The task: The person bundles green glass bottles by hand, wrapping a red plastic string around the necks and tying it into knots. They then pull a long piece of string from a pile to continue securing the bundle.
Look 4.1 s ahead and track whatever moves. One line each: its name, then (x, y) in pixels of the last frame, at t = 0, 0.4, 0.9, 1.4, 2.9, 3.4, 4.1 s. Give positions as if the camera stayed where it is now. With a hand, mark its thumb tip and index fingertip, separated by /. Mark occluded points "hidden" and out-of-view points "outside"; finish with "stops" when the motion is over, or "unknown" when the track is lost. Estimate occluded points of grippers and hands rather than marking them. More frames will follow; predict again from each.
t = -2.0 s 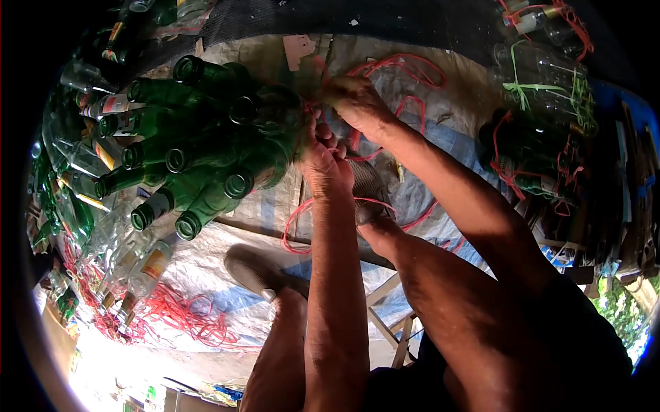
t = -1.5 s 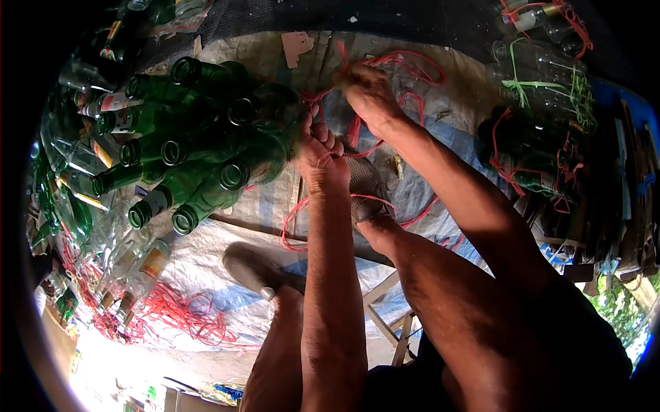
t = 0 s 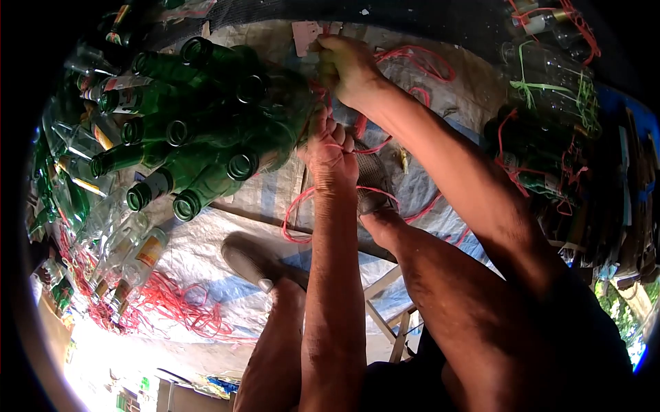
red plastic string: (345, 118) (345, 119) (342, 118) (346, 121) (345, 110) (335, 112) (359, 129)
left hand: (324, 104)/(324, 115) (318, 106)/(317, 118) (322, 107)/(319, 125) (327, 101)/(320, 120) (329, 109)/(331, 116) (343, 121)/(348, 124) (330, 104)/(340, 111)
right hand: (322, 39)/(314, 49) (292, 51)/(291, 54) (335, 40)/(326, 49) (348, 47)/(342, 57) (370, 73)/(361, 88) (330, 139)/(330, 143) (328, 99)/(328, 107)

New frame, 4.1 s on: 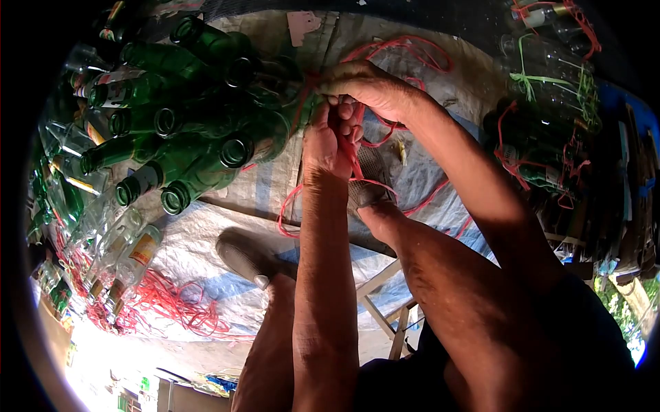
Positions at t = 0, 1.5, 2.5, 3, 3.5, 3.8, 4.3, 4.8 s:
red plastic string: (356, 118) (357, 105) (323, 92) (326, 91) (325, 94) (322, 95) stops
left hand: (326, 93)/(336, 99) (304, 105)/(315, 104) (302, 105)/(307, 103) (312, 104)/(312, 105) (314, 99)/(307, 105) (316, 100)/(309, 105) (309, 104)/(304, 107) (308, 108)/(305, 120)
right hand: (324, 87)/(324, 96) (291, 61)/(295, 63) (289, 63)/(293, 65) (297, 59)/(299, 60) (291, 49)/(295, 47) (291, 54)/(283, 51) (298, 54)/(282, 44) (291, 50)/(294, 50)

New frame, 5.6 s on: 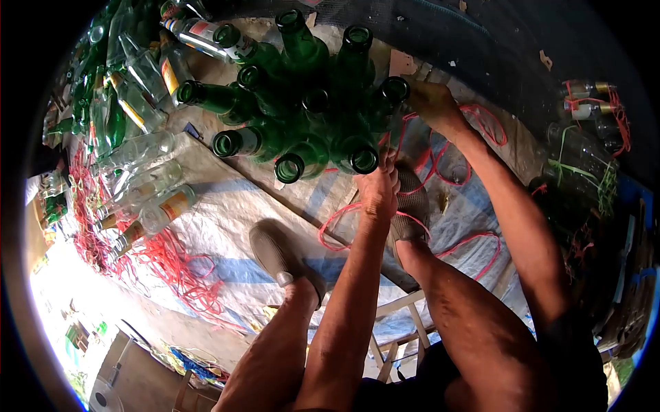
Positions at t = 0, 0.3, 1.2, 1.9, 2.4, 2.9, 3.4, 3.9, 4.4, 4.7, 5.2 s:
red plastic string: (402, 134) (401, 140) (405, 143) (406, 137) (405, 132) (408, 139) (405, 138) (404, 134) (419, 144) (426, 141) (421, 163)
left hand: (387, 147)/(392, 154) (382, 150)/(382, 159) (376, 154)/(379, 165) (388, 151)/(388, 147) (393, 149)/(396, 145) (402, 141)/(402, 139) (398, 134)/(397, 145) (402, 130)/(398, 137) (409, 136)/(407, 135) (408, 137)/(407, 137) (406, 137)/(405, 141)
right hand: (404, 95)/(403, 98) (406, 99)/(404, 101) (402, 104)/(403, 105) (387, 90)/(397, 93) (394, 90)/(408, 99) (407, 121)/(413, 126) (405, 106)/(411, 108) (422, 130)/(426, 136) (431, 144)/(429, 151) (466, 120)/(468, 123) (403, 134)/(402, 128)

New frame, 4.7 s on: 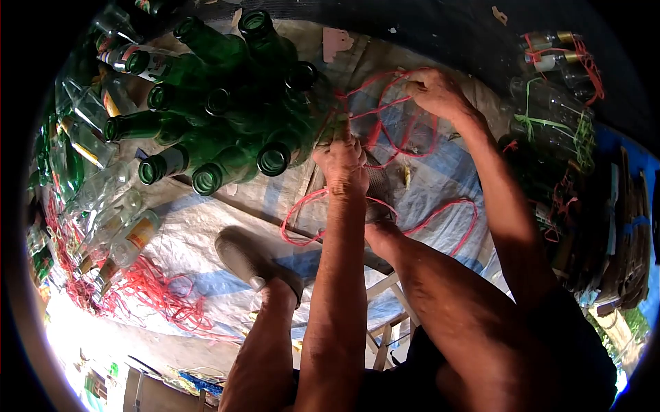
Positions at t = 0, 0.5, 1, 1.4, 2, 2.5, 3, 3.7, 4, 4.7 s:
red plastic string: (371, 115) (368, 139) (368, 134) (369, 137) stops
left hand: (349, 115)/(349, 115) (346, 115)/(346, 120) (343, 122)/(343, 135) (340, 122)/(351, 127) (337, 126)/(341, 134) (346, 128)/(344, 120) (343, 121)/(343, 116) (343, 129)/(344, 120) (343, 124)/(345, 118) (335, 120)/(344, 119)
right hand: (414, 85)/(417, 88) (343, 113)/(342, 107) (336, 108)/(335, 105) (335, 116)/(332, 112) (338, 118)/(339, 116) (345, 120)/(337, 114) (342, 121)/(342, 122) (338, 118)/(339, 119) stops

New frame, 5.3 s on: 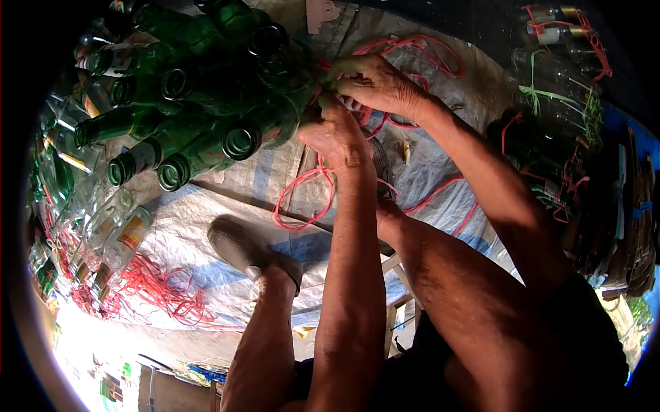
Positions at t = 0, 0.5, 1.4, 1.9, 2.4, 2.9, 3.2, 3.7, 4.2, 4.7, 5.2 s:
red plastic string: (363, 113) (365, 113) (365, 111) (364, 116) (364, 117) (336, 113) (335, 115) (340, 118) (333, 121) (318, 127) outside
left hand: (324, 91)/(332, 87) (331, 86)/(330, 84) (334, 87)/(323, 88) (332, 90)/(331, 91) (338, 94)/(342, 99) (313, 111)/(320, 104) (308, 109)/(320, 103) (308, 114)/(320, 112) (309, 131)/(321, 122) (228, 209)/(242, 202) (64, 267)/(56, 243)
right hand: (338, 88)/(331, 87) (332, 85)/(326, 91) (327, 86)/(331, 94) (325, 84)/(336, 96) (324, 81)/(329, 90) (320, 82)/(323, 89) (326, 90)/(324, 94) (338, 89)/(334, 85) (317, 90)/(316, 94) outside/(327, 3) unknown

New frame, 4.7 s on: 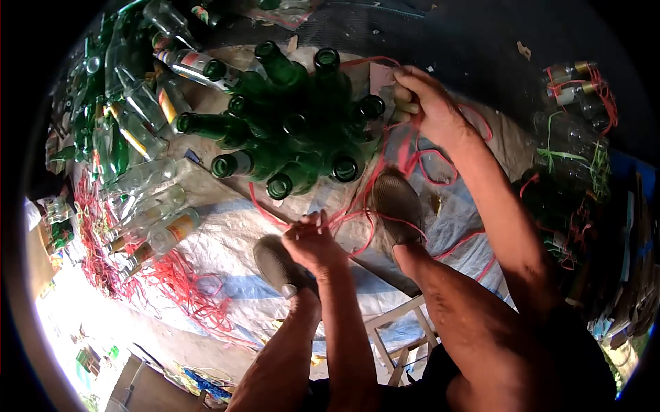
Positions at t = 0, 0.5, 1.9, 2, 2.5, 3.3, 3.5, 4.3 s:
red plastic string: (376, 175) (425, 97) hidden hidden outside (611, 365) (602, 396) outside
left hand: (287, 227)/(300, 224) (129, 221)/(127, 198) unknown
right hand: (400, 74)/(394, 79) outside unknown

